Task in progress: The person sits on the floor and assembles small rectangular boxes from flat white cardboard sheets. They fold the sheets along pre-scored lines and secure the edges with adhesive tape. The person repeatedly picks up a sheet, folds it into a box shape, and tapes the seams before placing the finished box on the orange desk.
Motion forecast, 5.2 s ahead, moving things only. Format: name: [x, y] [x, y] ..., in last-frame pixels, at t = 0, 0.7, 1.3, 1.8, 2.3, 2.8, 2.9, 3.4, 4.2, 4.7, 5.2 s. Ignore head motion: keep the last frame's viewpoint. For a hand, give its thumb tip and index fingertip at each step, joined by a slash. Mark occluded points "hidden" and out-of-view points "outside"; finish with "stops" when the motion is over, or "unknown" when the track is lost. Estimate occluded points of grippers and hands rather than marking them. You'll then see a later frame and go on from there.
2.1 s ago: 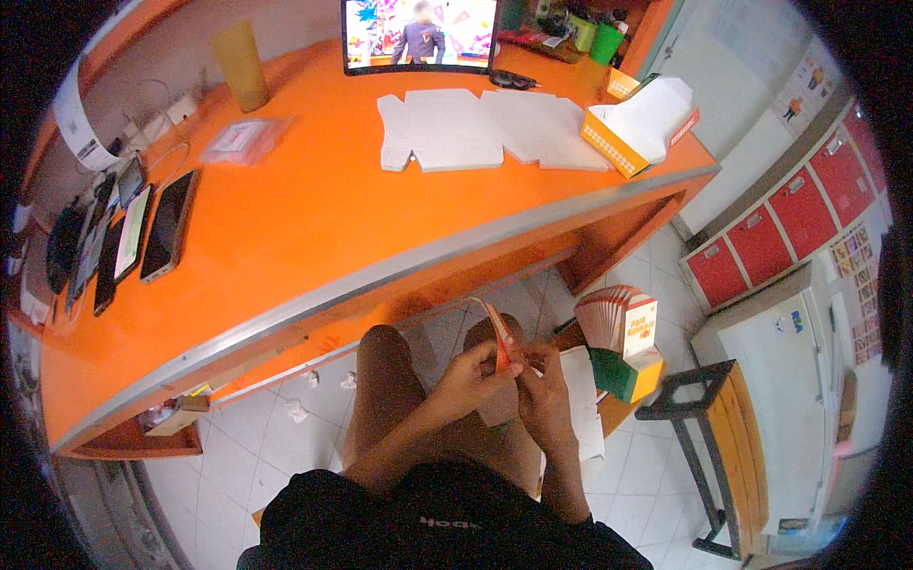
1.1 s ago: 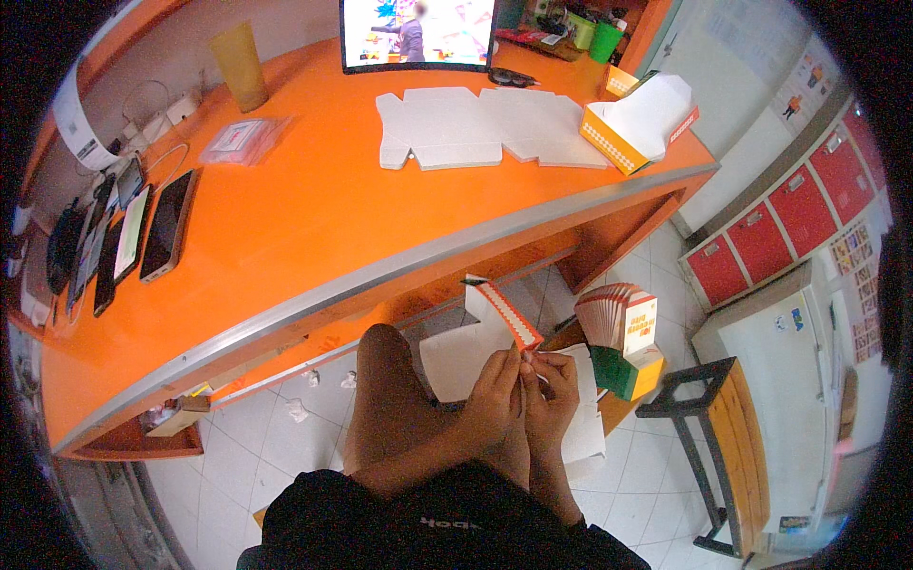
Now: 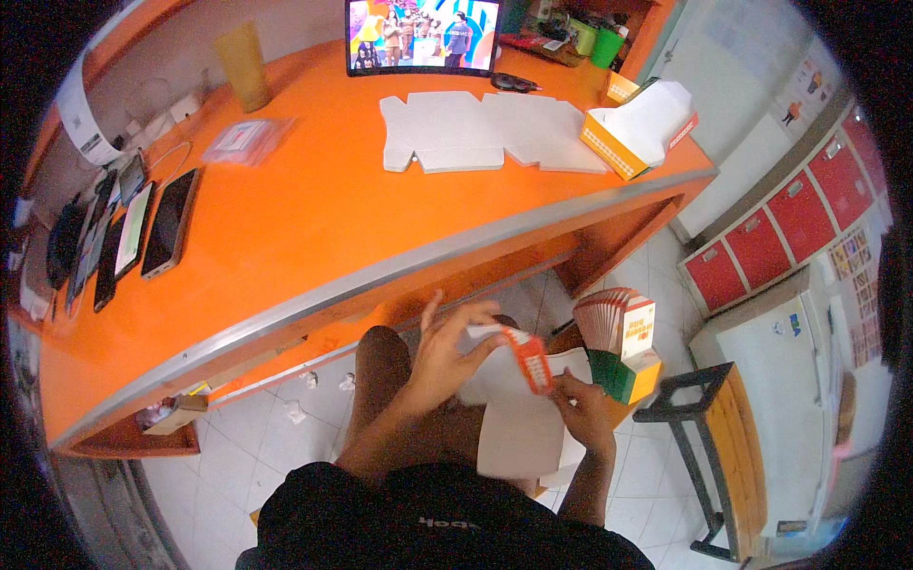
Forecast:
folded printed cardboard food box: [516, 388] [528, 387] [542, 354] [565, 356] [567, 357] [570, 358] [571, 358] [570, 359] [482, 365] [493, 358] [507, 377]
left hand: [494, 327]/[494, 315] [513, 361]/[513, 347] [520, 367]/[519, 352] [520, 369]/[522, 352] [522, 369]/[524, 352] [526, 373]/[527, 356] [527, 377]/[525, 353] [539, 386]/[517, 336] [452, 323]/[444, 334] [456, 316]/[462, 317] [456, 331]/[470, 338]
right hand: [550, 389]/[546, 385] [555, 353]/[564, 339] [541, 358]/[548, 355] [537, 362]/[540, 359] [539, 364]/[543, 360] [543, 367]/[545, 364] [541, 367]/[545, 361] [534, 368]/[536, 359] [530, 381]/[530, 373] [550, 376]/[547, 365] [561, 384]/[560, 382]

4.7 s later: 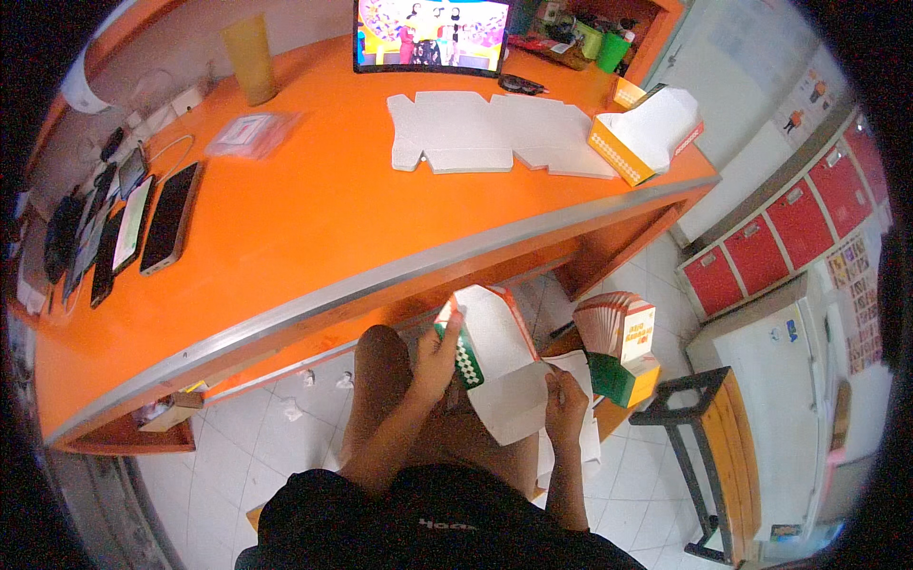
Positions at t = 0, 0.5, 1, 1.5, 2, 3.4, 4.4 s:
folded printed cardboard food box: [495, 361] [509, 379] [728, 97] [681, 132] [681, 132] hidden hidden
left hand: [461, 318]/[467, 319] [458, 332]/[472, 340] [457, 318]/[480, 335] [469, 330]/[487, 345] [496, 340]/[509, 355] [494, 352]/[505, 365] [524, 378]/[530, 394]
right hand: [551, 380]/[549, 368] [563, 388]/[562, 385] [725, 140]/[713, 127] [565, 426]/[594, 400] [587, 423]/[601, 412] [599, 331]/[599, 334] [602, 429]/[608, 417]

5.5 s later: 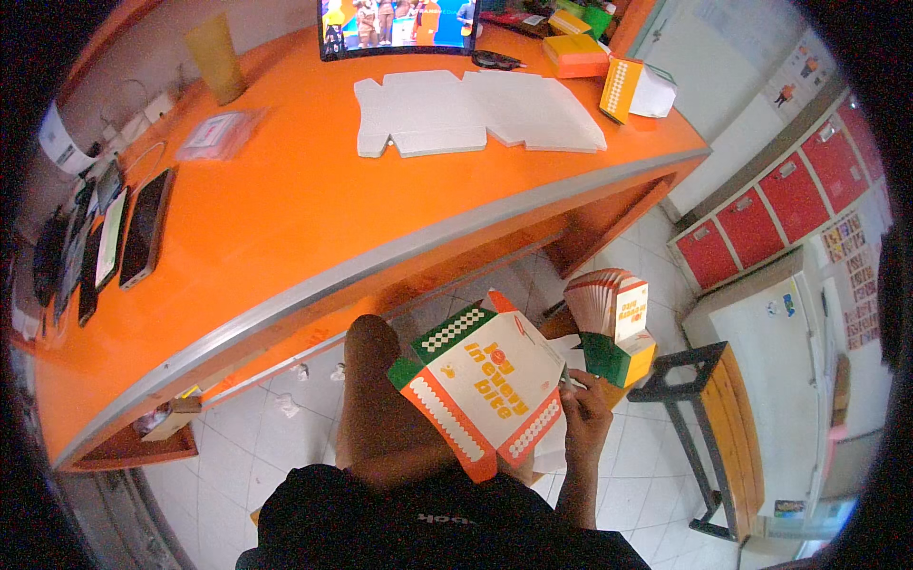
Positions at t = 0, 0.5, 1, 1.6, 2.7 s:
flat box sheet printed 'joy in every bite': [488, 385] [487, 371] [480, 373] [569, 381] [581, 347]
left hand: [518, 412]/[513, 379] [516, 407]/[510, 373] [515, 406]/[509, 370] [501, 342]/[483, 306] [501, 350]/[507, 344]
right hand: [560, 392]/[561, 387] [561, 393]/[559, 389] [557, 397]/[561, 389] [619, 386]/[625, 373] [549, 356]/[578, 342]

